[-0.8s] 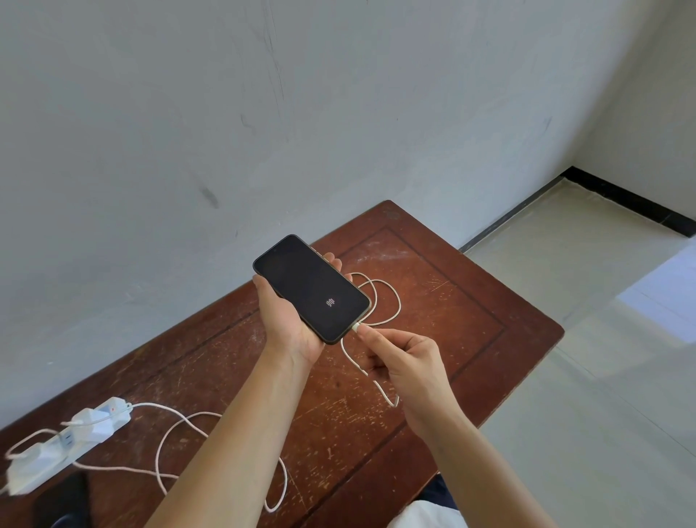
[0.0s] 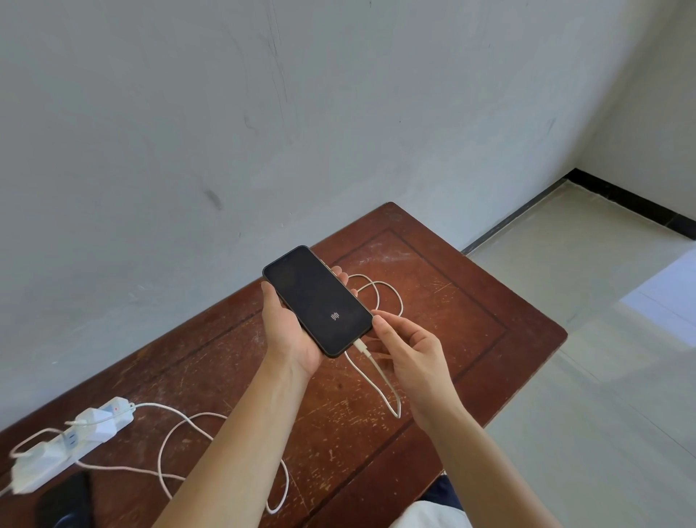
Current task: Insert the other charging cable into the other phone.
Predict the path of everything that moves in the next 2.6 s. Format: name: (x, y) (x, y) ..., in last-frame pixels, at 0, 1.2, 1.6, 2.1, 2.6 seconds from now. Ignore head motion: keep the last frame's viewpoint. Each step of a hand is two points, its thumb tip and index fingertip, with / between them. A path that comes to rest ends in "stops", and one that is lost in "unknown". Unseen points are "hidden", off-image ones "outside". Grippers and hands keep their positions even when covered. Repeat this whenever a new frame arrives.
black smartphone with charging display: (318, 300) (317, 300) (321, 318) (348, 370) (356, 374)
white charging cable: (375, 386) (374, 387) (381, 412) (428, 369) (434, 365)
left hand: (275, 274)/(323, 266) (270, 277)/(318, 265) (285, 294)/(319, 286) (331, 357)/(343, 354) (335, 360)/(343, 362)
right hand: (377, 317)/(369, 312) (387, 312)/(370, 326) (372, 394)/(376, 417) (429, 348)/(423, 352) (434, 352)/(429, 351)

